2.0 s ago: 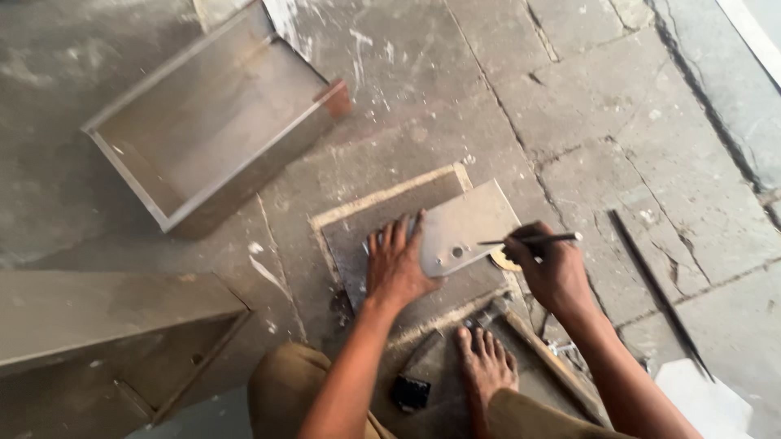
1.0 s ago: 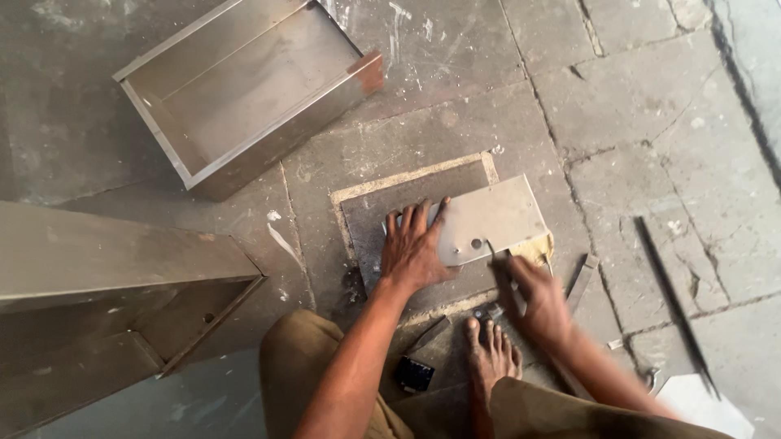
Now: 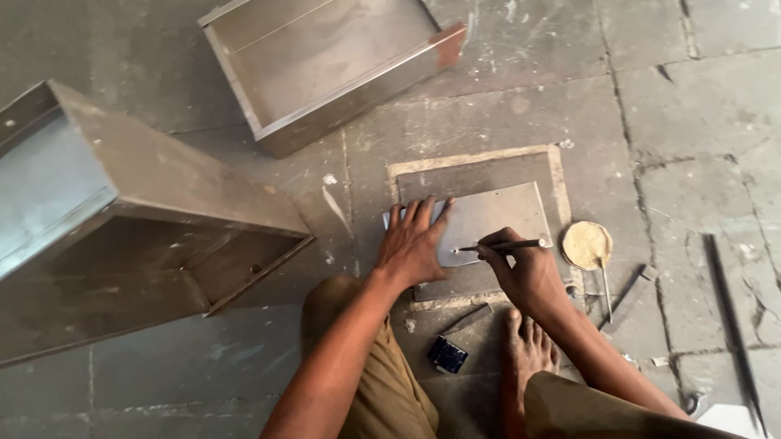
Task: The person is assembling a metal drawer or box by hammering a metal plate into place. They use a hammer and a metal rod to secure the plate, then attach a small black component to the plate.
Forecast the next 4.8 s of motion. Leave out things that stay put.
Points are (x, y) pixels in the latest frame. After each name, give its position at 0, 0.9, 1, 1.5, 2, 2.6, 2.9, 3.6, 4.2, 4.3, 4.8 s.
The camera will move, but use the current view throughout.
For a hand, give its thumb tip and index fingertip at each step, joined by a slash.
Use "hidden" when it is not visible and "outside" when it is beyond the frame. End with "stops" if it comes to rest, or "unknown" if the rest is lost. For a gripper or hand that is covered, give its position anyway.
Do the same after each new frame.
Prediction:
flanged metal plate with holes: (472, 227) (462, 233) (464, 230) (460, 225) (460, 226) (462, 227) (461, 226) (458, 220) (467, 224) stops
metal punch rod: (503, 245) (467, 249) (471, 247) (476, 247) (527, 246) (467, 371) stops
wooden-handled hammer: (583, 359) (583, 359) (583, 359) hidden hidden (574, 337) (696, 329) (564, 275) (574, 254) (665, 269) (523, 271)
left hand: (452, 284)/(449, 199) (439, 285)/(444, 202) (446, 289)/(432, 196) (424, 234)/(405, 258) (424, 232)/(411, 247) (426, 230)/(409, 240) (425, 229)/(410, 240) (426, 227)/(410, 235) (431, 225)/(413, 236) (432, 226)/(417, 237) (434, 224)/(421, 234)
right hand: (483, 251)/(486, 245) (465, 258)/(463, 254) (468, 257)/(465, 256) (459, 260)/(446, 252) (491, 279)/(490, 282) (574, 358)/(592, 334) (584, 323)/(602, 281) (563, 313)/(572, 271) (589, 307)/(598, 257) (626, 309)/(663, 267) (553, 305)/(540, 266)

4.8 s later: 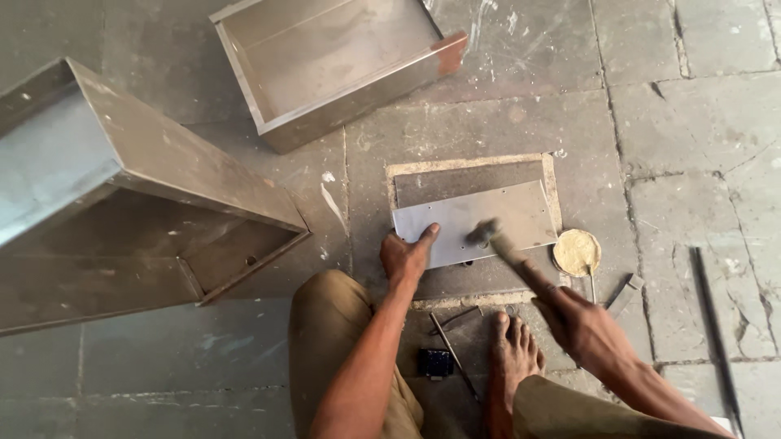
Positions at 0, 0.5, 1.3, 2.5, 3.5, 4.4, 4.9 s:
flanged metal plate with holes: (473, 224) (478, 229) (521, 259) (503, 248) (495, 224) (523, 163) (492, 66)
wooden-handled hammer: (525, 271) (588, 280) (563, 288) (540, 267) (539, 282) (602, 351) (602, 351)
rectangular steel block: hidden hidden (459, 238) (459, 238) (459, 238) (459, 238) (435, 230)
left hand: (438, 227)/(425, 237) (448, 230)/(427, 240) (489, 290)/(475, 275) (496, 281)/(469, 293) (497, 271)/(477, 289) (517, 200)/(512, 218) (364, 234)/(367, 244)
right hand: (552, 309)/(540, 270) (583, 326)/(604, 283) (553, 320)/(562, 275) (535, 306)/(538, 259) (536, 318)/(542, 273) (543, 333)/(556, 304) (433, 228)/(436, 189)

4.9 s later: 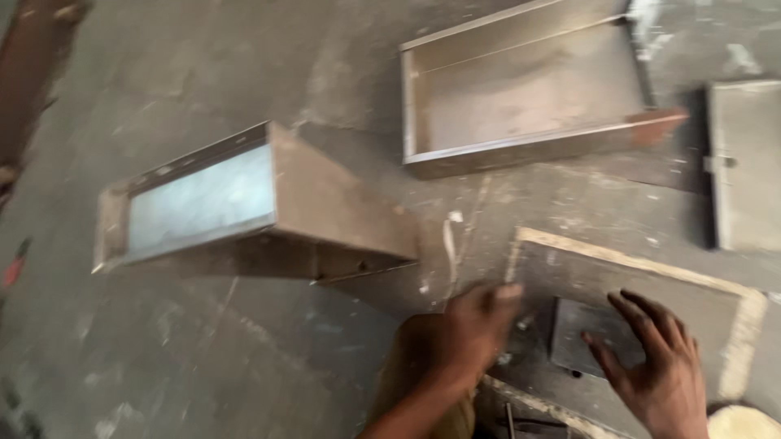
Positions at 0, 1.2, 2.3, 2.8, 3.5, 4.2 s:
large sheet-metal box: (262, 213) (436, 207) (607, 301) (606, 272) (714, 377) (717, 409)
rectangular steel block: (594, 339) outside stops
left hand: (509, 301)/(505, 309) (380, 309)/(367, 285) (515, 309)/(502, 271) (531, 303)/(521, 277) (498, 333)/(498, 326) (505, 315)/(502, 298)
right hand: (593, 337)/(617, 297) (496, 262)/(509, 252) outside outside (629, 438)/(636, 431) (624, 417)/(632, 411)

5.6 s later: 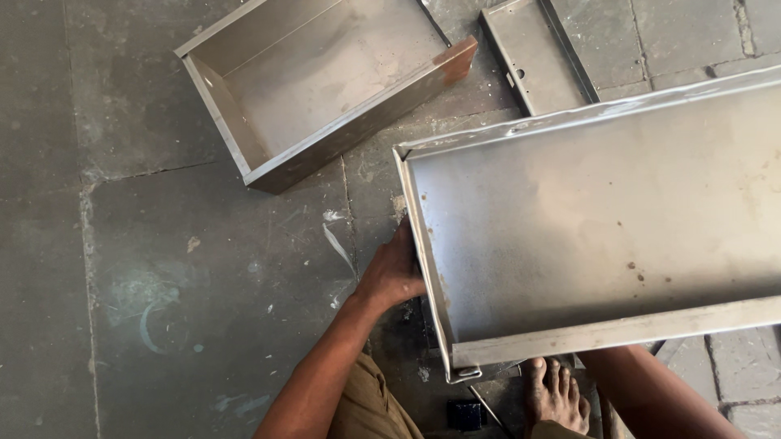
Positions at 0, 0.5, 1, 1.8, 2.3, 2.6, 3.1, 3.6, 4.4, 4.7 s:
large sheet-metal box: (604, 219) (594, 192) (467, 169) (500, 183) (425, 212) (451, 208) (446, 213) (501, 197) (533, 192) (528, 193)
thin metal scriber: hidden hidden (678, 284) (683, 259) hidden hidden hidden hidden hidden hidden
left hand: (450, 282)/(412, 211) (435, 270)/(415, 230) (437, 277)/(412, 266) (562, 274)/(551, 265) (544, 230)/(533, 232) (546, 226)/(535, 228) (548, 227)/(538, 229) (548, 229)/(539, 230) (546, 231)/(538, 233) (554, 245)/(543, 245)
right hand: (523, 260)/(527, 255) (545, 267)/(548, 262) (659, 284)/(657, 273) (628, 282)/(651, 242) (592, 235)/(606, 208) (606, 227)/(623, 202) (606, 225)/(624, 202) (613, 223)/(630, 203) (621, 220)/(638, 205) (628, 217)/(646, 200)

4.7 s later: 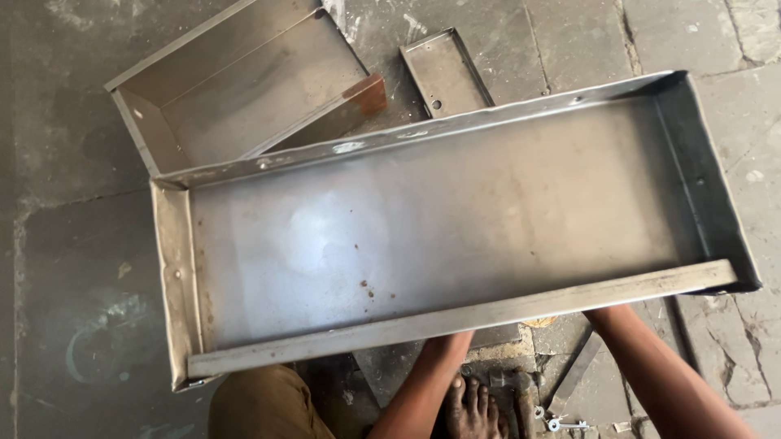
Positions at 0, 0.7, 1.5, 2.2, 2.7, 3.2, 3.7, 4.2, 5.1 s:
flanged metal plate with holes: hidden hidden (428, 272) (437, 236) (436, 236) (436, 236) (428, 235) (429, 246) (422, 252)
metal punch rod: outside outside outside outside outside outside (432, 438) (329, 395) (410, 308)
wooden-handled hammer: (524, 409) (524, 409) (524, 409) (524, 409) (524, 409) (524, 409) (524, 409) (524, 409) (552, 421)
large sheet-metal box: (449, 229) (490, 194) (171, 174) (71, 421) stops
rectangular steel block: (388, 371) (388, 371) (388, 371) (388, 371) (411, 338) (364, 333) (296, 293) stops
left hand: (479, 279)/(471, 279) (358, 341)/(326, 279) (68, 357)/(89, 325) (139, 409)/(153, 392) (455, 411)/(407, 329) (351, 368)/(344, 301) (391, 402)/(400, 393) (353, 364)/(350, 350) (421, 308)/(424, 292)
right hand: (551, 250)/(568, 233) (593, 331)/(589, 323) (439, 279)/(442, 269) (443, 229)/(455, 212) (499, 361)/(504, 349) (449, 383)/(454, 361) (448, 302)/(475, 291) (453, 313)/(469, 305) (538, 405)/(576, 380)

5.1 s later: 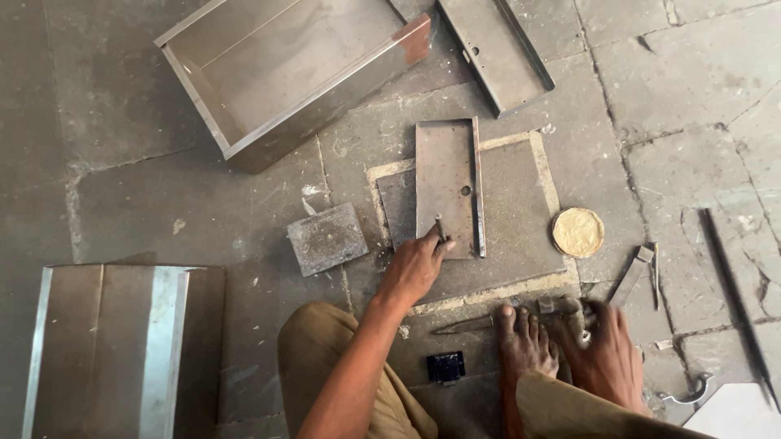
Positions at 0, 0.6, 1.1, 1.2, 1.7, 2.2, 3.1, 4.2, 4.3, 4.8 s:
flanged metal plate with holes: (449, 188) (449, 188) (449, 188) (449, 188) (449, 188) (428, 188) (442, 199) (436, 209) stops
metal punch rod: (441, 233) (453, 242) (447, 261) (453, 262) (444, 238) (385, 213) (423, 217) (442, 242) (446, 245) (434, 250)
wooden-handled hammer: (574, 335) (606, 284) (635, 230) (602, 253) (498, 327) (504, 341) (504, 341) (533, 244) (626, 204) (525, 315)
left hand: (446, 244)/(447, 232) (446, 243)/(454, 230) (453, 248)/(464, 224) (450, 248)/(463, 224) (447, 239)/(440, 228) (423, 217)/(427, 212) (445, 232)/(442, 234) (444, 245)/(449, 224) (446, 244)/(450, 224) (447, 242)/(446, 231)
right hand: (559, 327)/(594, 305) (582, 334)/(601, 308) (510, 323)/(519, 301) (489, 329)/(498, 307) (510, 310)/(518, 313) (496, 222)/(492, 221) (508, 227)/(511, 222) (561, 292)/(581, 272) (549, 303)/(566, 283) (532, 327)/(543, 311)

